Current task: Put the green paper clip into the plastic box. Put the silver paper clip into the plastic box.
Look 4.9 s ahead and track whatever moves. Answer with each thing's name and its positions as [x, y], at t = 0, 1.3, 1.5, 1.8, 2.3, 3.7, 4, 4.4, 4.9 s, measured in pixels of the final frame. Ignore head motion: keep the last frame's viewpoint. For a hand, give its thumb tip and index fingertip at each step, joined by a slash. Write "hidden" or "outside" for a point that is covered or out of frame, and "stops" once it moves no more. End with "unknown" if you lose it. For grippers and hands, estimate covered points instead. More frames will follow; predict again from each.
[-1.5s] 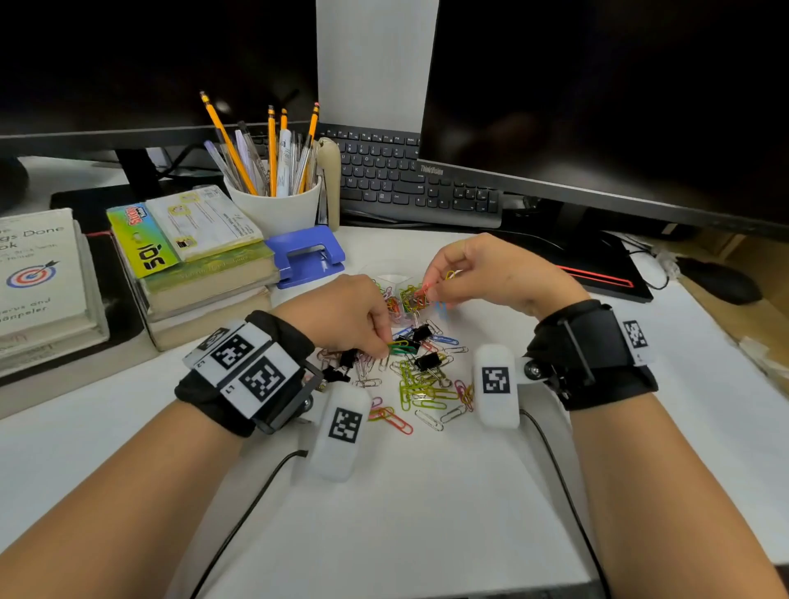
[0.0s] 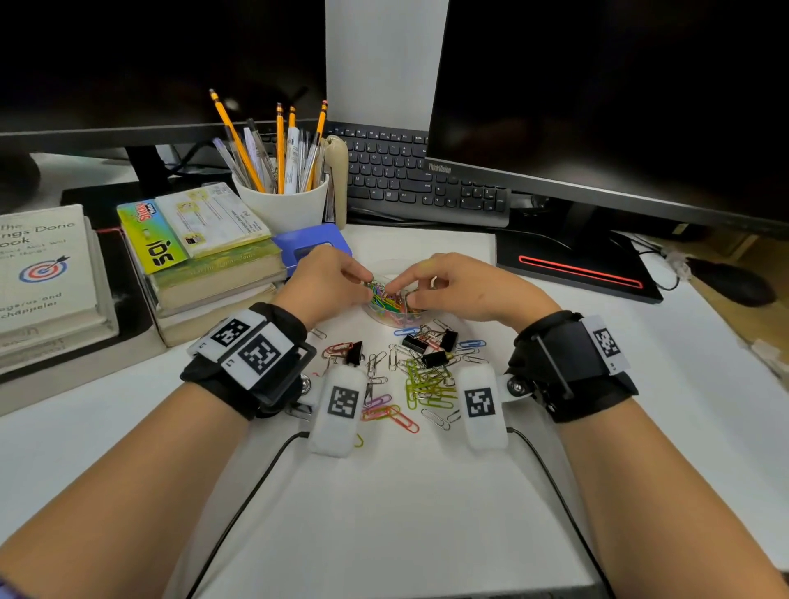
bunch of lime green paper clips: [429, 384] [429, 384] [427, 381] [416, 369] [419, 362] [401, 297] hidden hidden hidden
left hand: [370, 289]/[372, 277] [431, 390]/[408, 344] [418, 416]/[411, 350] [417, 390]/[401, 361] [405, 368]/[411, 357] [394, 282]/[388, 272] [391, 282]/[396, 272] [368, 280]/[404, 269] [392, 316]/[382, 266]
right hand: [407, 295]/[385, 289] [468, 401]/[499, 386] [437, 422]/[481, 390] [417, 398]/[431, 389] [427, 366]/[434, 360] [422, 296]/[415, 288] [421, 288]/[419, 276] [424, 247]/[414, 250] [404, 272]/[382, 273]

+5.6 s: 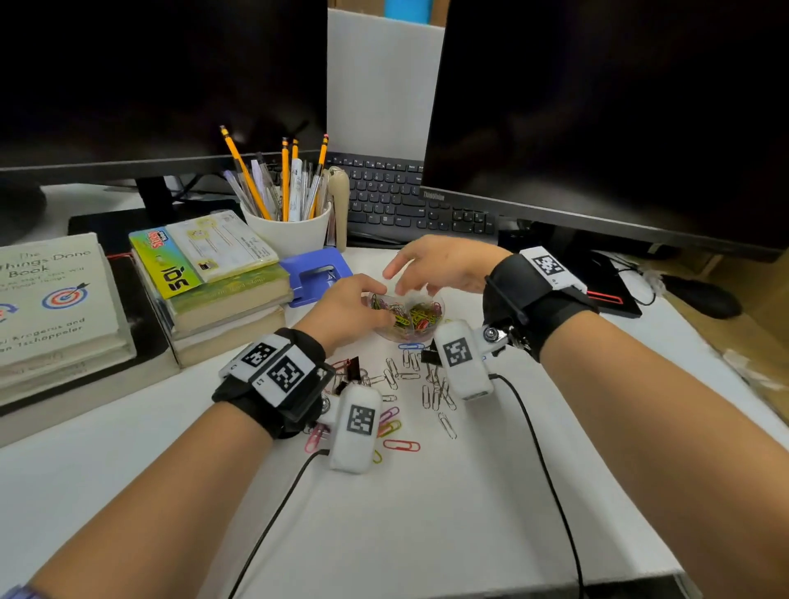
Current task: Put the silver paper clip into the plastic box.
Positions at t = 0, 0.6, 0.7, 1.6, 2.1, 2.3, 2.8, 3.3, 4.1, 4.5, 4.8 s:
clear round plastic box: [408, 319] [406, 333] [406, 333] [406, 333] [406, 333] [406, 333] [406, 333] [406, 333] [403, 346] [409, 370] [398, 392]
left hand: [396, 314]/[386, 288] [377, 317]/[367, 311] [375, 324]/[360, 320] [345, 463]/[324, 393] [365, 406]/[350, 410] [359, 400]/[349, 411] [379, 309]/[380, 316] [393, 305]/[372, 304] [363, 330]/[371, 306] [365, 342]/[369, 329] [334, 327]/[337, 309]
right hand: [399, 288]/[384, 282] [462, 306]/[457, 300] [458, 315]/[450, 312] [394, 477]/[395, 408] [391, 418]/[402, 405] [409, 409]/[418, 412] [425, 333]/[423, 330] [430, 317]/[413, 309] [394, 315]/[386, 303] [382, 324]/[377, 309] [395, 330]/[390, 324]

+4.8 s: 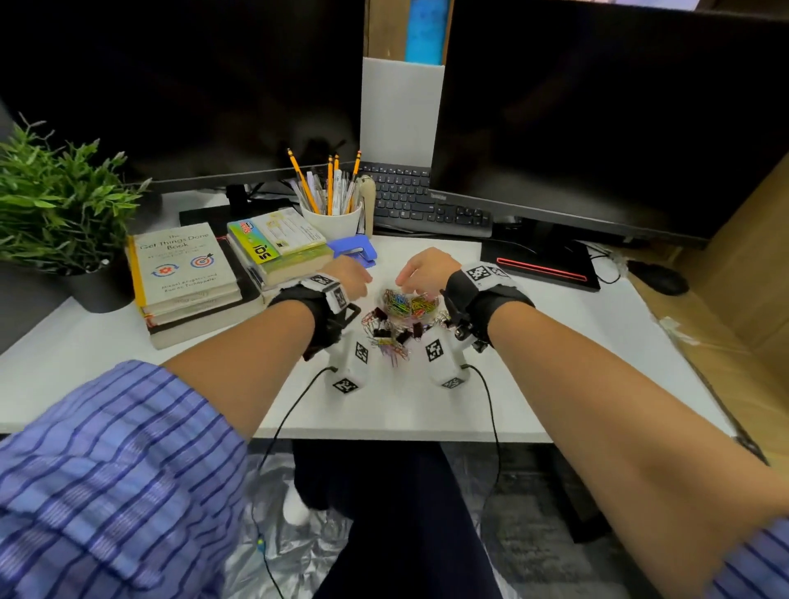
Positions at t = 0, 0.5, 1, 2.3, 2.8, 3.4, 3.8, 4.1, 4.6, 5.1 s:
black binder clip: hidden hidden hidden [362, 323] [343, 324] [322, 324] hidden hidden hidden hidden
black binder clip: hidden hidden hidden hidden [382, 333] [360, 321] [319, 335] stops
left hand: [364, 285]/[365, 275] [380, 336]/[386, 319] [390, 324]/[392, 312] [361, 319]/[359, 324] [369, 305]/[369, 308] [314, 316]/[313, 316] [295, 313]/[311, 297] [313, 319]/[321, 297] [358, 316]/[364, 307] [372, 324]/[380, 321]
right hand: [404, 288]/[401, 286] [400, 341]/[405, 328] [408, 330]/[412, 323] [382, 340]/[388, 332] [383, 318]/[393, 314] [368, 326]/[375, 317] [329, 320]/[324, 316] [376, 296]/[360, 294] [396, 328]/[372, 331] [385, 345]/[379, 343]

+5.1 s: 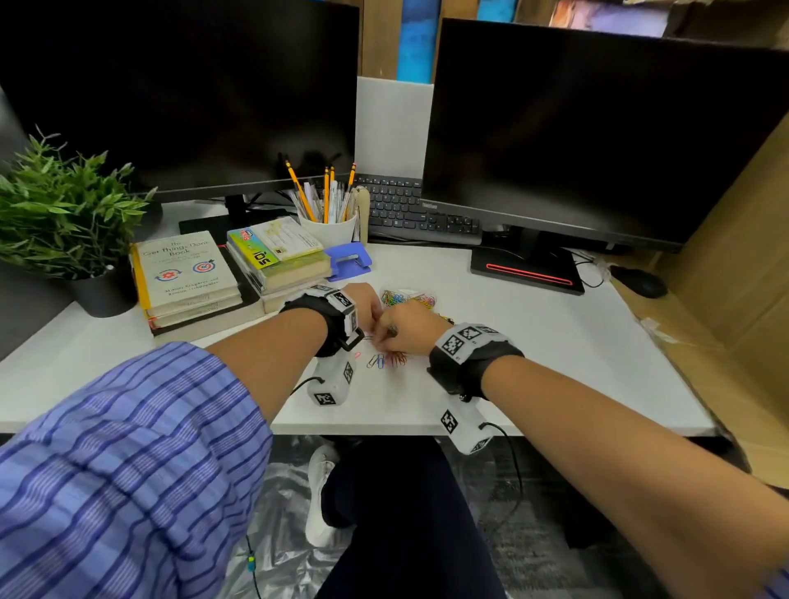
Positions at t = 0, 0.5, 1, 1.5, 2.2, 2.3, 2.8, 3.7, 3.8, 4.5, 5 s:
black binder clip: hidden [429, 330] [429, 330] [439, 330] [382, 304] [378, 305] [356, 307] [324, 311] stops
left hand: [368, 326]/[375, 324] [359, 358]/[365, 319] [425, 322]/[422, 311] [429, 313]/[422, 297] [356, 303]/[366, 296] [340, 303]/[350, 295] [368, 319]/[370, 294] [398, 338]/[393, 333] [396, 332]/[392, 328] [388, 281]/[387, 283] [386, 276]/[388, 279]
right hand: [381, 346]/[375, 345] [442, 319]/[443, 309] [450, 305]/[448, 313] [430, 312]/[441, 318] [374, 299]/[379, 304] [357, 307]/[359, 312] [408, 292]/[412, 298] [412, 340]/[414, 331] [412, 334]/[414, 328] [409, 294]/[410, 287] [408, 286]/[406, 286]

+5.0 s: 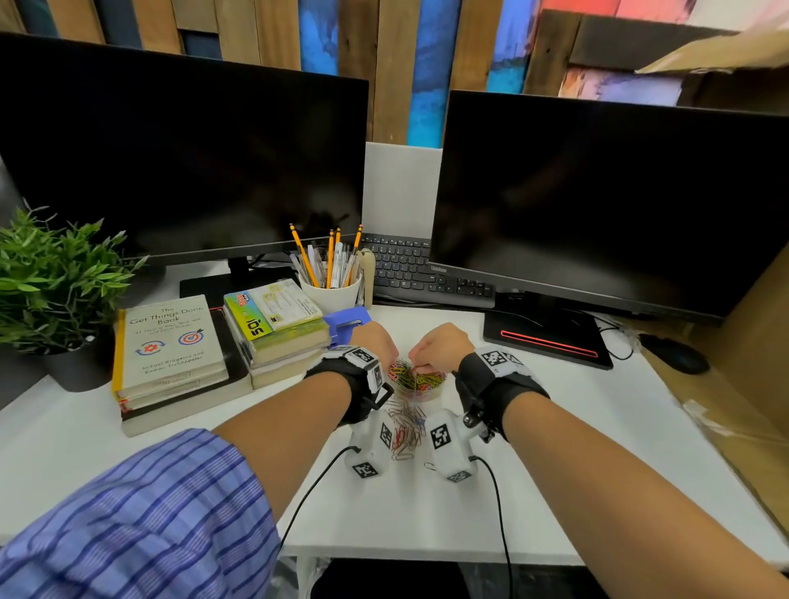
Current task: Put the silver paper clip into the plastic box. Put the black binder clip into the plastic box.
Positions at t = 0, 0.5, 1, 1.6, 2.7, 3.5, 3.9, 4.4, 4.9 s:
bunch of mixed colored paper clips: [406, 431] [406, 431] [406, 431] [406, 431] [406, 431] [406, 419] [406, 412] [429, 364] [430, 367]
left hand: [389, 347]/[391, 349] [389, 348]/[392, 347] [371, 350]/[369, 357] [381, 378]/[366, 378] [378, 436]/[370, 422] [401, 432]/[389, 418] [398, 417]/[396, 411] [426, 355]/[426, 354] [417, 349]/[432, 349]
right hand: [413, 359]/[411, 358] [443, 341]/[428, 345] [420, 354]/[397, 355] [422, 354]/[399, 355] [464, 428]/[464, 421] [413, 450]/[414, 426] [415, 423]/[414, 417] [439, 364]/[438, 361] [448, 365]/[434, 354]

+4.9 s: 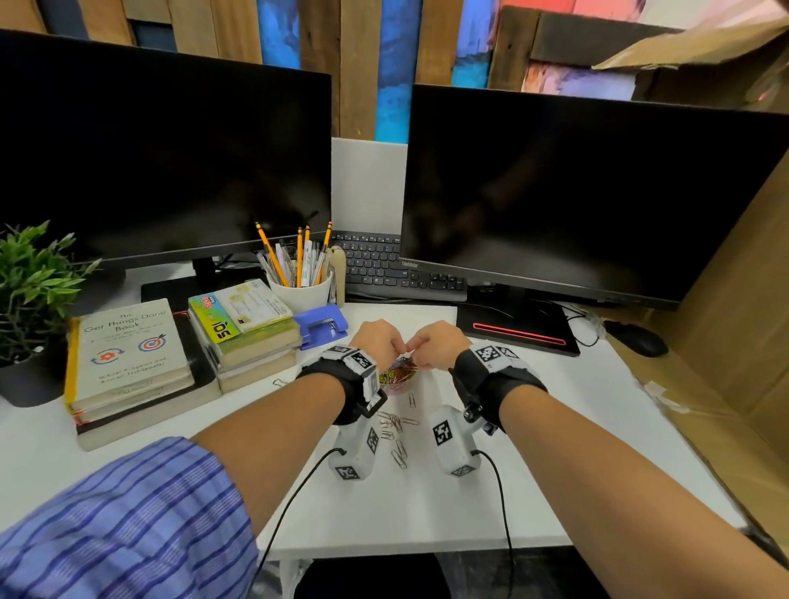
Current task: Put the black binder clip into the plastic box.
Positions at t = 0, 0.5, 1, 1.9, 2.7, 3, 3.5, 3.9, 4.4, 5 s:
bunch of silver paper clips: hidden [385, 423] [385, 431] [387, 413] [400, 365] [395, 363] hidden hidden hidden hidden
small bunch of silver paper clips: hidden hidden hidden hidden [389, 420] [389, 420] [389, 420] [388, 418] [387, 406] [401, 365]
left hand: [390, 345]/[404, 345] [362, 368]/[361, 372] [364, 418]/[372, 404] [377, 414]/[371, 404] [372, 354]/[373, 355] [371, 363]/[362, 360] [358, 347]/[361, 351] [381, 424]/[372, 407] [384, 415]/[374, 411] [378, 398]/[379, 406]
right hand: [421, 359]/[408, 350] [423, 392]/[418, 395] [411, 431]/[388, 411] [388, 421]/[385, 413] [415, 356]/[406, 356] [411, 356]/[397, 356] [417, 417]/[403, 406] [397, 427]/[389, 418] [395, 417]/[392, 418] [411, 362]/[402, 362]

